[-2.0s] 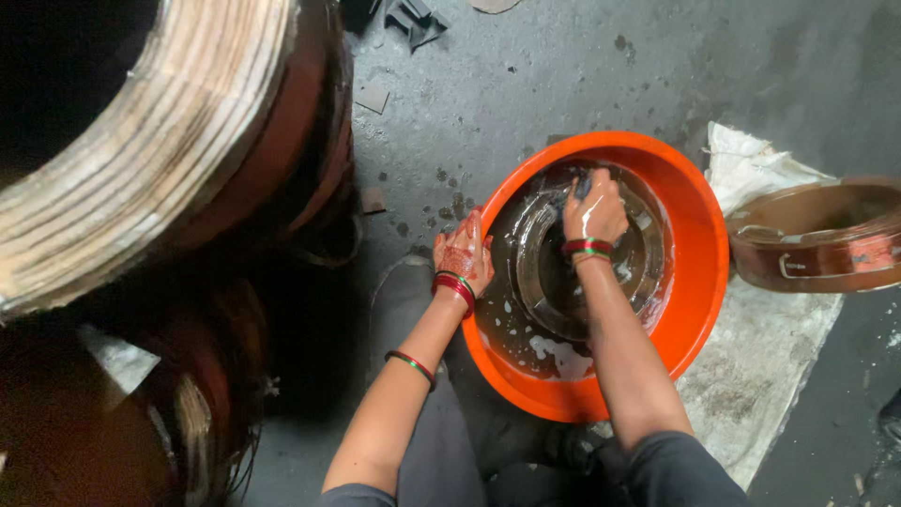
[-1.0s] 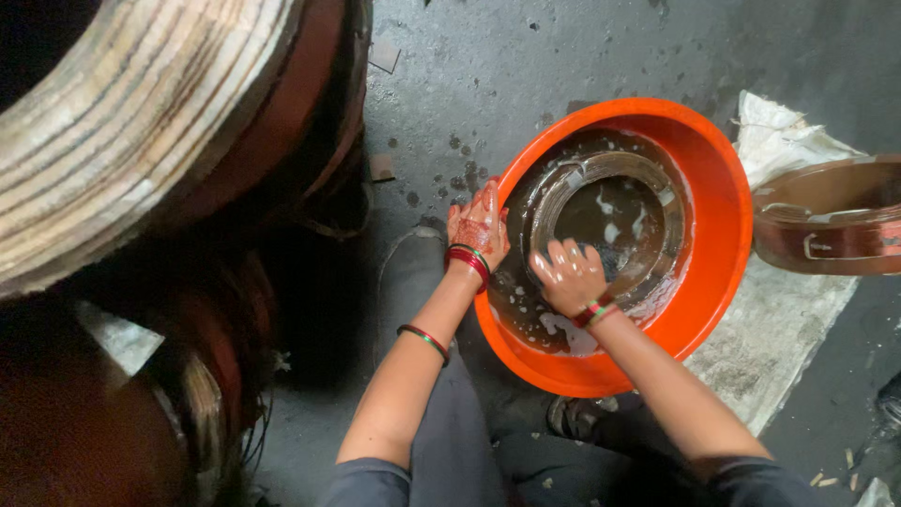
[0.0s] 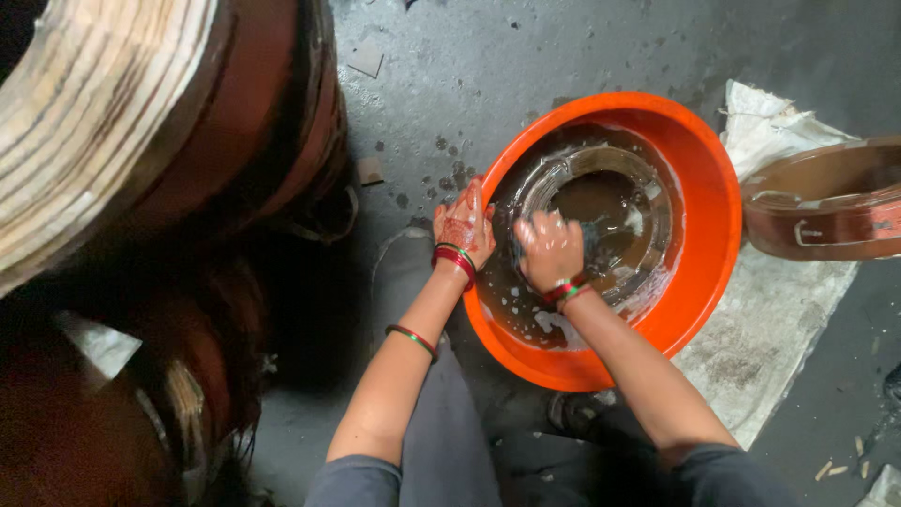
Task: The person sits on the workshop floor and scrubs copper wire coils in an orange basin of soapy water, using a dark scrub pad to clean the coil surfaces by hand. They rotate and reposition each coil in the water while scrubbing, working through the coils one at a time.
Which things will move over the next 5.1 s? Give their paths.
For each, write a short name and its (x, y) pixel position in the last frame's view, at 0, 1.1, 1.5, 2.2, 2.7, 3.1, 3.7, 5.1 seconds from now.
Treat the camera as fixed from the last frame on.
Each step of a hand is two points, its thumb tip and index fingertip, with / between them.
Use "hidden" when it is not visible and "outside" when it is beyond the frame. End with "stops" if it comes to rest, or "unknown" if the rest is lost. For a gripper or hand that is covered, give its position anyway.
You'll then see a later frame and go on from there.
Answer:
copper wire coil: (593, 225) (593, 225) (593, 225) (593, 225) (588, 230) (590, 241) (591, 244) (598, 233)
dark scrub pad: (541, 234) (543, 253) (545, 171) (521, 258) (562, 224) (576, 213) (537, 221) (561, 164)
left hand: (483, 223)/(472, 174) (470, 223)/(459, 178) (473, 223)/(461, 178) (480, 224)/(469, 178) (533, 269)/(498, 221) (550, 210)/(554, 173) (499, 226)/(508, 216) (513, 212)/(520, 204)
right hand: (528, 249)/(522, 223) (516, 281)/(516, 248) (524, 201)/(532, 173) (522, 263)/(522, 243) (544, 241)/(571, 196) (551, 251)/(558, 211) (528, 227)/(537, 202) (543, 184)/(563, 165)

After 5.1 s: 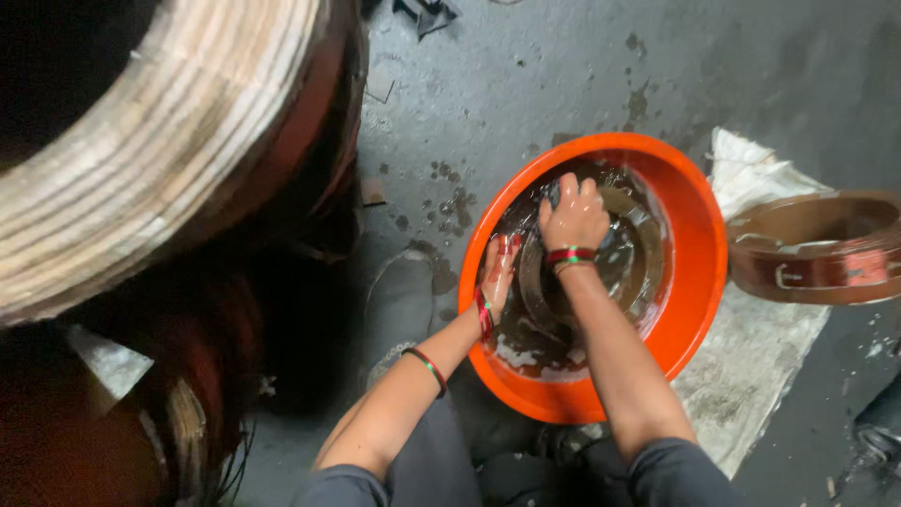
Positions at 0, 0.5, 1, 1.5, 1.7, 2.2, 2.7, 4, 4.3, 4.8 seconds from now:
dark scrub pad: (556, 196) (557, 189) (555, 189) (552, 191) (522, 254) (521, 245) (581, 244) (585, 188) (540, 257) (532, 235)
left hand: (507, 239)/(513, 231) (503, 234)/(503, 221) (506, 236)/(509, 226) (507, 241)/(508, 230) (503, 242)/(510, 234) (503, 242)/(503, 232) (546, 274)/(510, 241) (519, 250)/(531, 259) (523, 248)/(541, 251) (512, 238)/(533, 247)
right hand: (538, 213)/(558, 197) (540, 205)/(560, 192) (539, 211)/(558, 197) (539, 213)/(558, 200) (520, 249)/(531, 227) (518, 242)/(529, 219) (598, 210)/(624, 212) (568, 206)/(576, 185) (525, 262)/(529, 241) (528, 239)/(533, 214)

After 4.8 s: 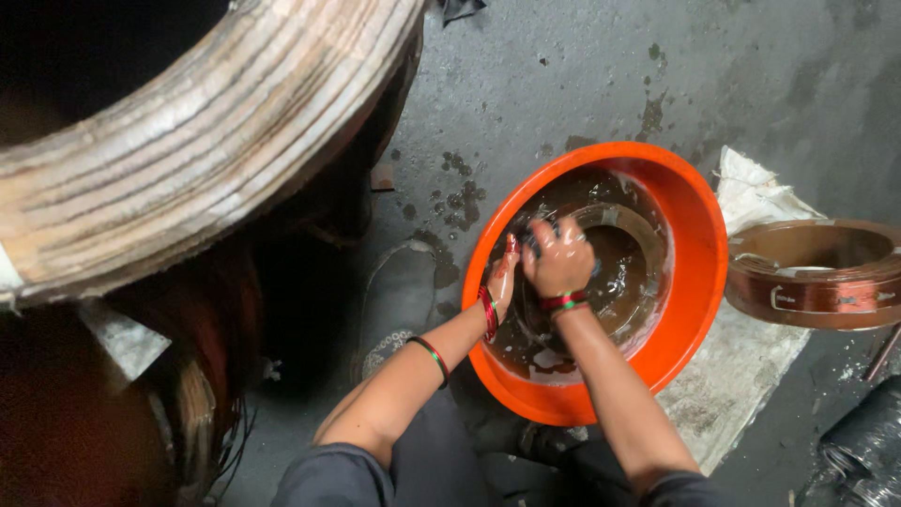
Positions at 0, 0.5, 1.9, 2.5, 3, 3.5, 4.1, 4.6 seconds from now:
dark scrub pad: (535, 235) (557, 215) (554, 258) (550, 238) (563, 221) (606, 184) (641, 186) (633, 231)
left hand: (513, 236)/(532, 247) (517, 233)/(537, 235) (536, 244)/(541, 250) (534, 251)/(538, 252) (537, 251)/(538, 245) (537, 252)/(536, 254) (543, 271)/(532, 239) (564, 298)/(528, 237)
right hand: (531, 238)/(538, 215) (546, 217)/(556, 198) (550, 252)/(571, 238) (545, 230)/(564, 217) (555, 217)/(575, 203) (583, 191)/(608, 184) (616, 182)/(643, 183) (651, 199)/(680, 202)

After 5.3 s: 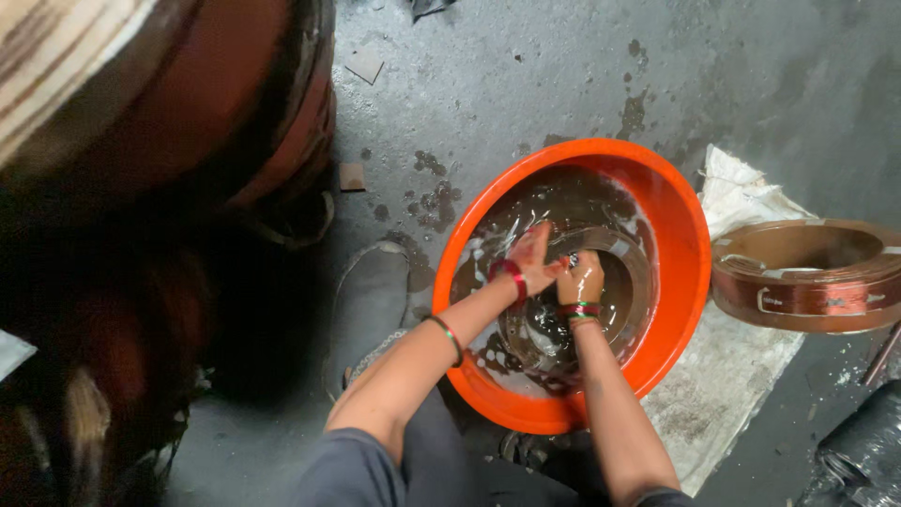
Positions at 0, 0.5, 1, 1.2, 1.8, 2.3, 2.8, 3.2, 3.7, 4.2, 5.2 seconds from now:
copper wire coil: (577, 304) (581, 296) (559, 307) (566, 303) (564, 302) (583, 290) (569, 302) (566, 301) (566, 299) (564, 299) (573, 298)
dark scrub pad: (573, 261) (576, 231) (579, 218) (561, 229) (519, 248) (512, 227) (502, 235) (575, 248) (545, 261) (511, 275) (523, 259)
left hand: (574, 257)/(551, 213) (529, 256)/(540, 249) (519, 264)/(523, 239) (506, 256)/(514, 245) (507, 263)/(510, 248) (512, 239)/(524, 225) (498, 243)/(509, 236) (492, 249)/(498, 242) (488, 258)/(495, 252) (491, 256)/(502, 254) (509, 236)/(510, 245)
right hand: (556, 255)/(567, 251) (558, 221)/(575, 219) (563, 215)/(578, 220) (551, 213)/(565, 220) (525, 227)/(540, 234) (516, 208)/(531, 213) (509, 212)/(522, 218) (598, 217)/(608, 226) (533, 259)/(556, 255) (508, 263)/(518, 264) (522, 244)/(533, 248)

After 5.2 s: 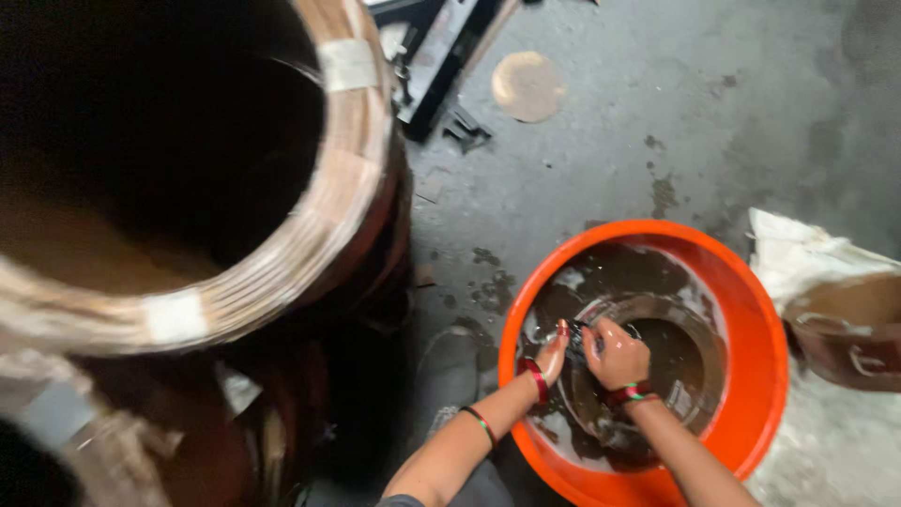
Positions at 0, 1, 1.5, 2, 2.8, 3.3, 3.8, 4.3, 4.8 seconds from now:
copper wire coil: (643, 370) hidden hidden hidden (640, 361) (640, 361) (635, 358) (599, 359) (626, 372)
dark scrub pad: (586, 335) hidden hidden hidden (633, 332) (679, 317) (614, 340) (547, 342) (568, 334)
left hand: (569, 314)/(574, 324) (667, 258)/(626, 239) (631, 264)/(595, 239) (623, 271)/(592, 239) (721, 315)/(710, 254) (868, 267)/(823, 195) (644, 299)/(615, 273) (522, 304)/(530, 300) (555, 368)/(548, 337)

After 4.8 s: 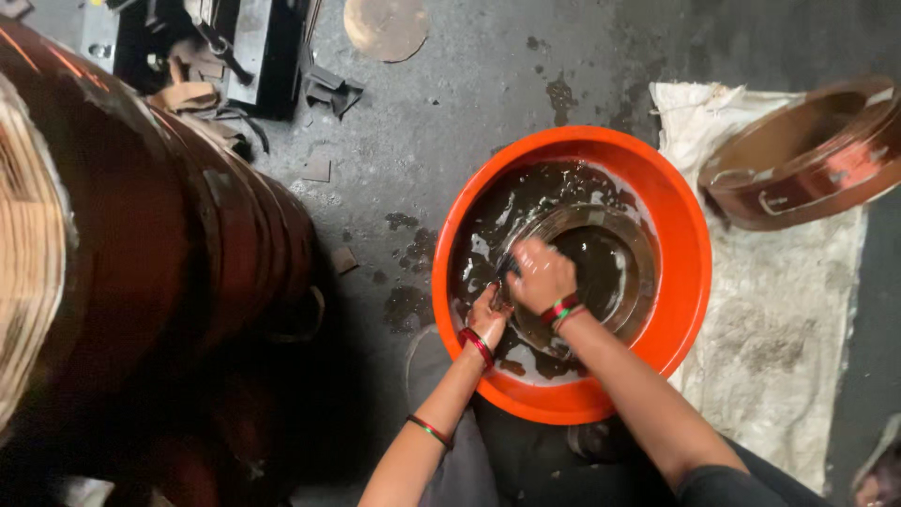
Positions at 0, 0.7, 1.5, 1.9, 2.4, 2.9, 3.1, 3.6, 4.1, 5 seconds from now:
copper wire coil: (580, 280) (601, 270) (607, 276) (595, 282) (600, 281) stops
dark scrub pad: (511, 266) (532, 254) (593, 255) (565, 261) (530, 268) (545, 241) (559, 230) (531, 265) (534, 249) (575, 198)
left hand: (514, 299)/(501, 272) (520, 283)/(529, 276) (569, 317)/(521, 278) (565, 254)/(541, 224) (511, 270)/(519, 252) (519, 271)/(524, 253) (524, 269)/(531, 252) (528, 271)/(528, 253) (522, 269)/(521, 252) (551, 278)/(519, 255)
right hand: (510, 258)/(517, 232) (523, 258)/(533, 241) (601, 223)/(625, 214) (570, 257)/(579, 247) (520, 268)/(534, 248) (539, 254)/(553, 239) (546, 238)/(560, 221) (536, 250)/(547, 236) (536, 245)/(545, 230) (566, 208)/(587, 196)

